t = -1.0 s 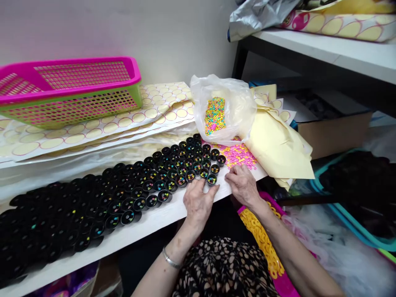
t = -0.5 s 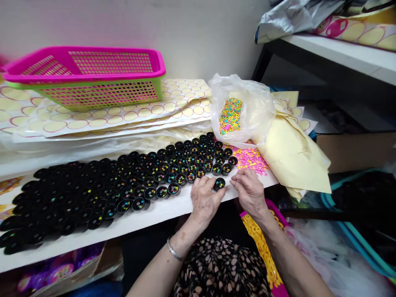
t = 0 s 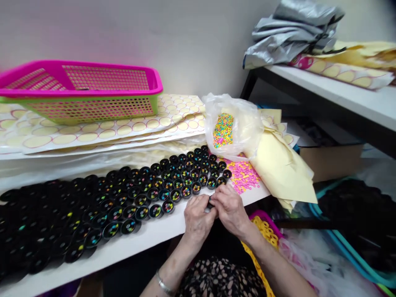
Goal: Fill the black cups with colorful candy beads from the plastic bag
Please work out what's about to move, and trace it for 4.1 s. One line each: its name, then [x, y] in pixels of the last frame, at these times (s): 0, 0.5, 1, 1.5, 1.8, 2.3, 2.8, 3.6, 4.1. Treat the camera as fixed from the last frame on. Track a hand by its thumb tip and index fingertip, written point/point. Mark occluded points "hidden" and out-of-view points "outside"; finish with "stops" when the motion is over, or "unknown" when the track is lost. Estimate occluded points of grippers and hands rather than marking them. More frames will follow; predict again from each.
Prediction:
left hand: [211, 204]/[213, 205] [210, 202]/[212, 201] [214, 205]/[213, 206] [212, 207]/[212, 211] [215, 205]/[213, 204] [223, 217]/[208, 208] [194, 222]/[191, 219] [207, 134]/[211, 133] [209, 137]/[207, 137]
right hand: [214, 199]/[210, 205] [215, 198]/[210, 203] [218, 200]/[214, 203] [214, 204]/[211, 212] [218, 200]/[213, 198] [231, 203]/[233, 197] unknown

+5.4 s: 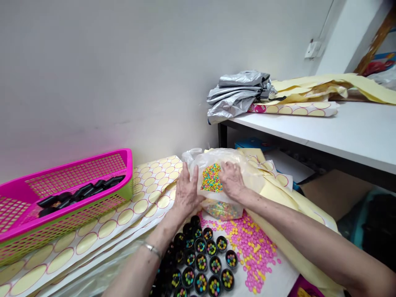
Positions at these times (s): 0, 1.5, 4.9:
right hand: [222, 178]/[220, 178] [202, 160]/[205, 160] [207, 220]/[213, 224]

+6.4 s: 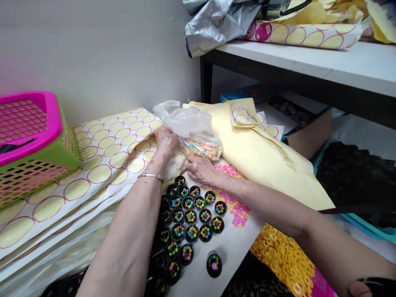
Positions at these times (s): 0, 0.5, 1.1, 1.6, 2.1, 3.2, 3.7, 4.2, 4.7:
small black cup with beads: [214, 265] [214, 265] [214, 265] [214, 265] [214, 265] [221, 264] [223, 263] [223, 264] [224, 267]
plastic bag of colorful candy beads: [194, 134] [193, 133] [204, 132] stops
pile of pink and yellow candies: [234, 200] [230, 195] [228, 179] [238, 182] [236, 182] [235, 194] stops
left hand: [174, 137]/[175, 138] [177, 135]/[175, 137] [188, 144]/[189, 135] [236, 202]/[218, 195] [234, 217]/[222, 204] [234, 271]/[224, 258] [234, 272]/[225, 261] [233, 273]/[225, 261] [233, 274]/[226, 264]
right hand: [189, 171]/[189, 172] [227, 185]/[223, 189] [226, 202]/[220, 187] [231, 236]/[227, 201] [224, 196]/[220, 179] [239, 213]/[235, 212] [236, 234]/[236, 236] [239, 233]/[238, 239] [239, 238]/[233, 243]

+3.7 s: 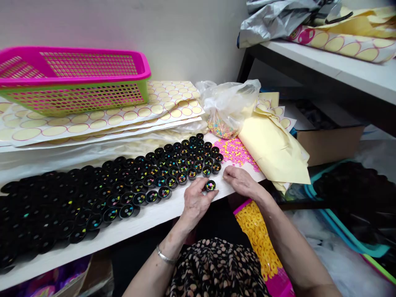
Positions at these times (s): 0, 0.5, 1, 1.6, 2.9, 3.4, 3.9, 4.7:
right hand: [225, 176]/[224, 179] [227, 176]/[225, 180] [226, 180]/[221, 182] [227, 178]/[224, 182] [237, 164]/[234, 165] [234, 165]/[232, 168] [233, 168]/[232, 170] [219, 166]/[216, 169]

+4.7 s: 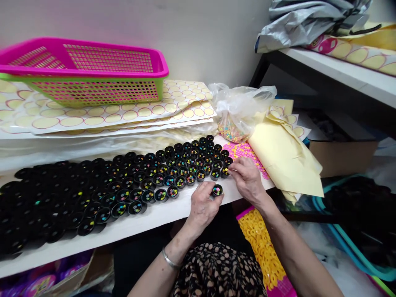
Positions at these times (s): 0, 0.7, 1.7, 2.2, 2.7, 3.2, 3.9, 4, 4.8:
left hand: [220, 194]/[219, 189] [219, 193]/[218, 190] [221, 192]/[219, 186] [221, 191]/[217, 178] [220, 191]/[214, 174] stops
right hand: [231, 169]/[227, 172] [220, 175]/[218, 178] [250, 168]/[248, 169] [231, 170]/[226, 168] [219, 176]/[217, 175] [218, 174]/[218, 175] [241, 168]/[238, 172] [239, 171]/[236, 175] [237, 171]/[236, 173]

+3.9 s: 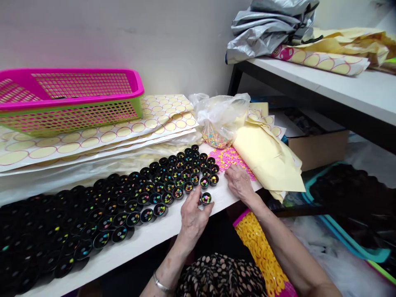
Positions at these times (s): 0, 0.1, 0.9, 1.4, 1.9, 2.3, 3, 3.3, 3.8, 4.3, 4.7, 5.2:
right hand: [228, 175]/[226, 178] [227, 178]/[224, 181] [225, 178]/[224, 180] [216, 166]/[214, 170] [215, 167]/[214, 172] [224, 168]/[222, 169] [220, 166]/[219, 170] [208, 170]/[208, 176] [210, 172]/[209, 178] [209, 173]/[207, 176] [208, 173]/[207, 180] [233, 168]/[230, 170]

